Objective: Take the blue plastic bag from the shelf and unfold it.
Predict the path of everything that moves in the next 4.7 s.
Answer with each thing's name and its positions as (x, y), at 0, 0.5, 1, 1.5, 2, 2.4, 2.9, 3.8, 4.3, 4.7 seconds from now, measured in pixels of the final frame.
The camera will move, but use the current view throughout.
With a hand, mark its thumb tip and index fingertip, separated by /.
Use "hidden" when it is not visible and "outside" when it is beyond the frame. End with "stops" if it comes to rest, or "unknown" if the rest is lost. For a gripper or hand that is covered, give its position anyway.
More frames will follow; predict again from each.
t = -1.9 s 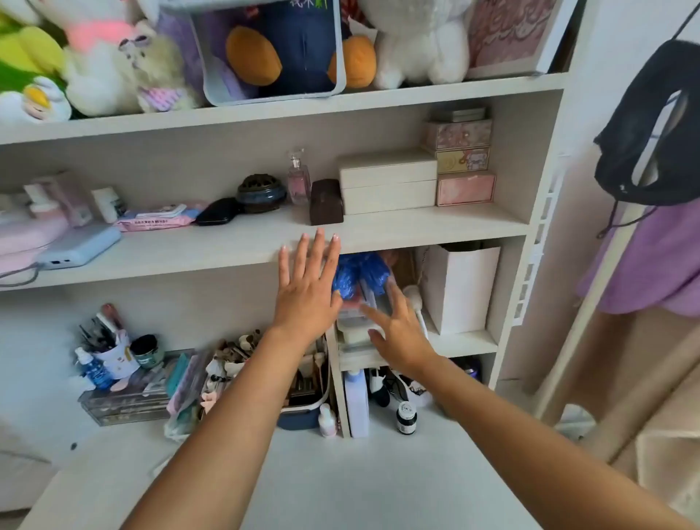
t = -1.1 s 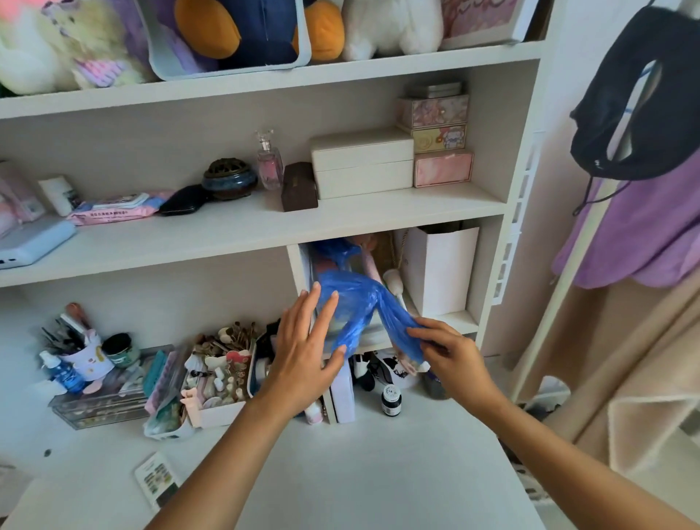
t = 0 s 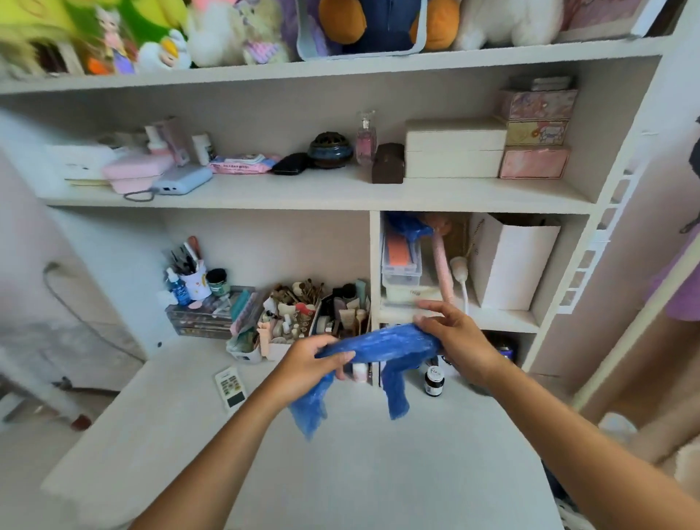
blue plastic bag: (377, 345) (228, 433) outside outside outside outside outside hidden hidden hidden
left hand: (346, 354)/(343, 355) (183, 429)/(176, 448) outside outside unknown
right hand: (406, 323)/(402, 311) (276, 400)/(292, 408) (177, 481)/(197, 489) outside outside outside outside unknown

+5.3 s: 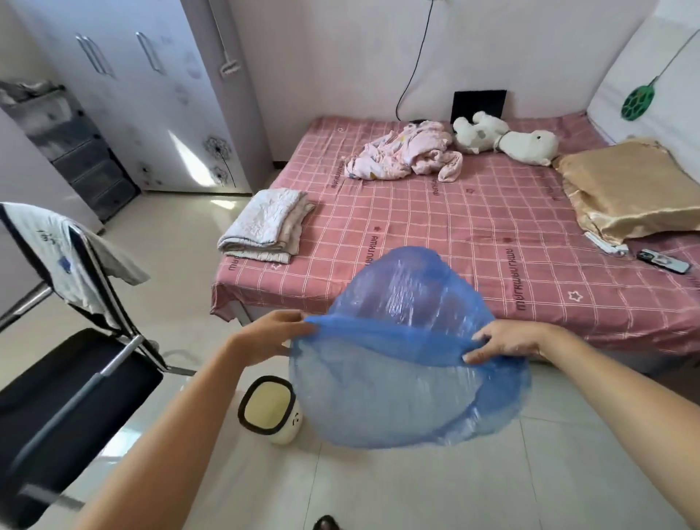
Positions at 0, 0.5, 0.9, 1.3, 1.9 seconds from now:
blue plastic bag: (405, 355) (338, 333) (310, 302) (295, 299) (228, 226)
left hand: (326, 331)/(317, 333) (279, 322)/(277, 301) (252, 284)/(247, 286) (221, 259)/(229, 281) (214, 286)/(214, 288)
right hand: (458, 362)/(469, 366) (380, 306)/(392, 294) (356, 268)/(356, 279) (332, 265)/(340, 263) (280, 256)/(276, 251)

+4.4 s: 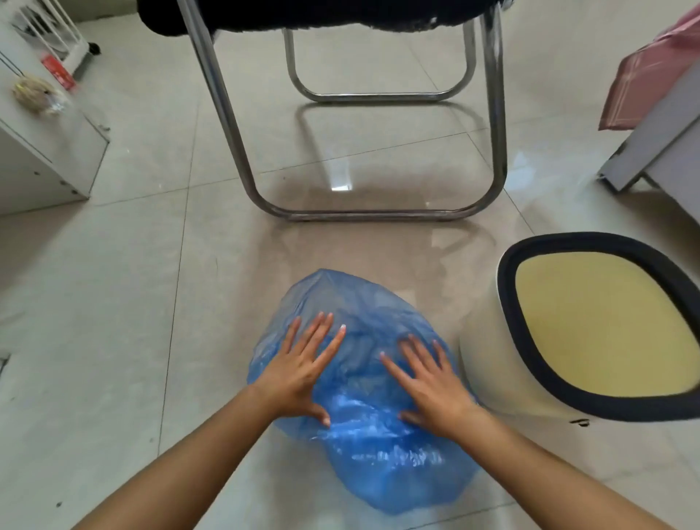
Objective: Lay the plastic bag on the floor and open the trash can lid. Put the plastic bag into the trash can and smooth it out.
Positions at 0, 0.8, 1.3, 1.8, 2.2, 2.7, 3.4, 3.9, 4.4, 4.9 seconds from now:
blue plastic bag: (361, 388) (403, 406) (403, 406) (403, 406) (403, 406) (403, 406) (403, 406) (381, 443) (323, 381) (460, 179)
black trash can rim lid: (607, 325) (607, 325) (595, 316) (588, 314) outside (631, 465) (642, 475) stops
left hand: (328, 431)/(333, 327) (461, 321)/(451, 289) (549, 332)/(515, 264) (507, 292)/(504, 268) (669, 408)/(628, 366) (572, 383)/(630, 371) (323, 352)/(315, 307) (327, 320)/(321, 331) (279, 270)/(261, 234) (388, 152)/(384, 127)
right hand: (403, 428)/(389, 358) (486, 356)/(467, 325) (691, 331)/outside (697, 327)/(699, 316) outside outside (446, 458)/(430, 416) (417, 396)/(401, 350) (408, 272)/(418, 269) (580, 121)/(578, 109)

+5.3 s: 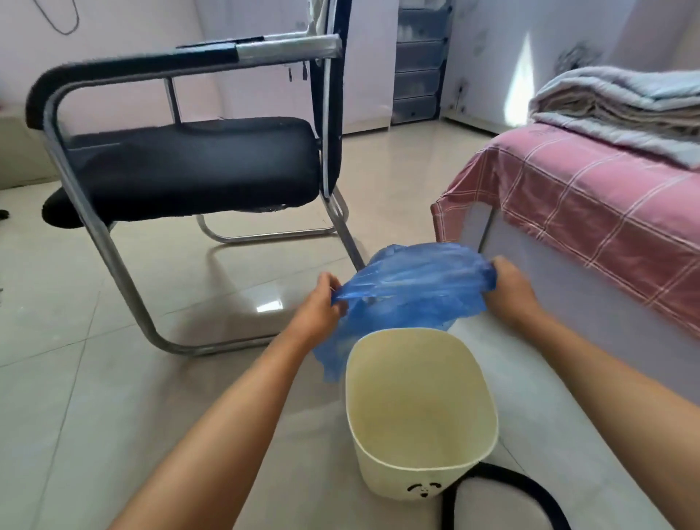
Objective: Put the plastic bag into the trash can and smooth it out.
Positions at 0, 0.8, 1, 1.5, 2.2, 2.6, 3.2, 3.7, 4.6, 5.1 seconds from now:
blue plastic bag: (407, 293) (407, 386) (415, 379) (420, 411) (421, 417) (421, 425) (415, 422) (426, 407) (420, 407) (420, 408)
left hand: (341, 306)/(340, 301) (342, 516)/(350, 475) (332, 526)/(336, 474) (354, 429)/(364, 412) (362, 405)/(344, 379) (417, 441)/(424, 393) (410, 446)/(419, 379) (411, 434)/(407, 394) (378, 421)/(345, 436) (358, 361)/(340, 322)
right hand: (491, 293)/(485, 281) (524, 487)/(494, 485) (518, 489)/(494, 478) (488, 435)/(467, 425) (489, 406)/(482, 384) (443, 430)/(433, 401) (435, 432)/(420, 376) (461, 425)/(439, 403) (472, 407)/(469, 403) (466, 361)/(467, 327)

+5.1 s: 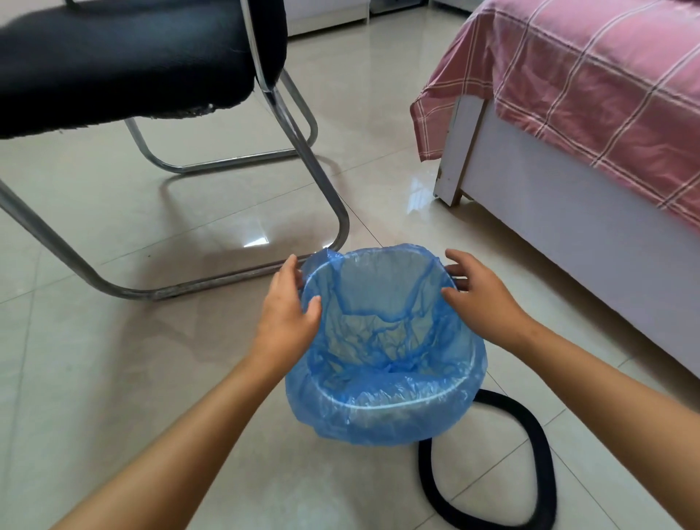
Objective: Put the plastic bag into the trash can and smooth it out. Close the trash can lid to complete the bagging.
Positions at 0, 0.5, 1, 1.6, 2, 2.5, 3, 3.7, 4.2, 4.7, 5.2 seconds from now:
blue plastic bag: (385, 344) (383, 343) (378, 343) (380, 345) (386, 337) (386, 337) (370, 348) (383, 353) stops
black trash can rim lid: (487, 464) (487, 464) (487, 464) (487, 464) (487, 464) (487, 464) (487, 464) (481, 454) (552, 400) (395, 333) (387, 327)
left hand: (314, 296)/(291, 252) (340, 296)/(317, 240) (337, 378)/(338, 365) (342, 330)/(361, 307) (327, 307)/(340, 253) (399, 346)/(398, 310) (423, 452)/(396, 431) (398, 409)/(384, 414) (402, 426)/(402, 412) (309, 316)/(305, 286) (317, 336)/(315, 308)
right hand: (442, 287)/(445, 248) (431, 281)/(441, 230) (425, 369)/(428, 363) (405, 327)/(384, 305) (444, 288)/(426, 245) (452, 291)/(444, 271) (426, 416)/(446, 396) outside (567, 438)/(564, 426) (402, 410)/(397, 398) (438, 317)/(448, 291)

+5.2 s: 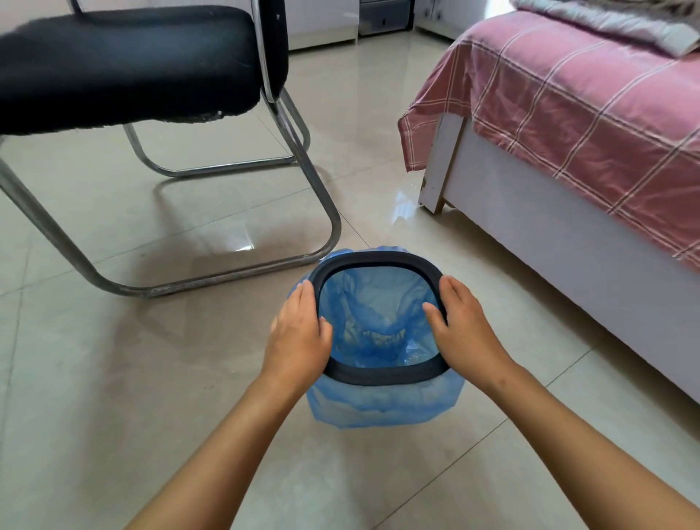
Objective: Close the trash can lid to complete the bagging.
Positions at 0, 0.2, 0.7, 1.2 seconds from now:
left hand: (318, 318)/(316, 294) (320, 329)/(312, 294) (348, 317)/(324, 282) (363, 327)/(330, 288)
right hand: (425, 301)/(434, 281) (424, 302)/(438, 269) (406, 309)/(432, 267) (399, 322)/(433, 271)

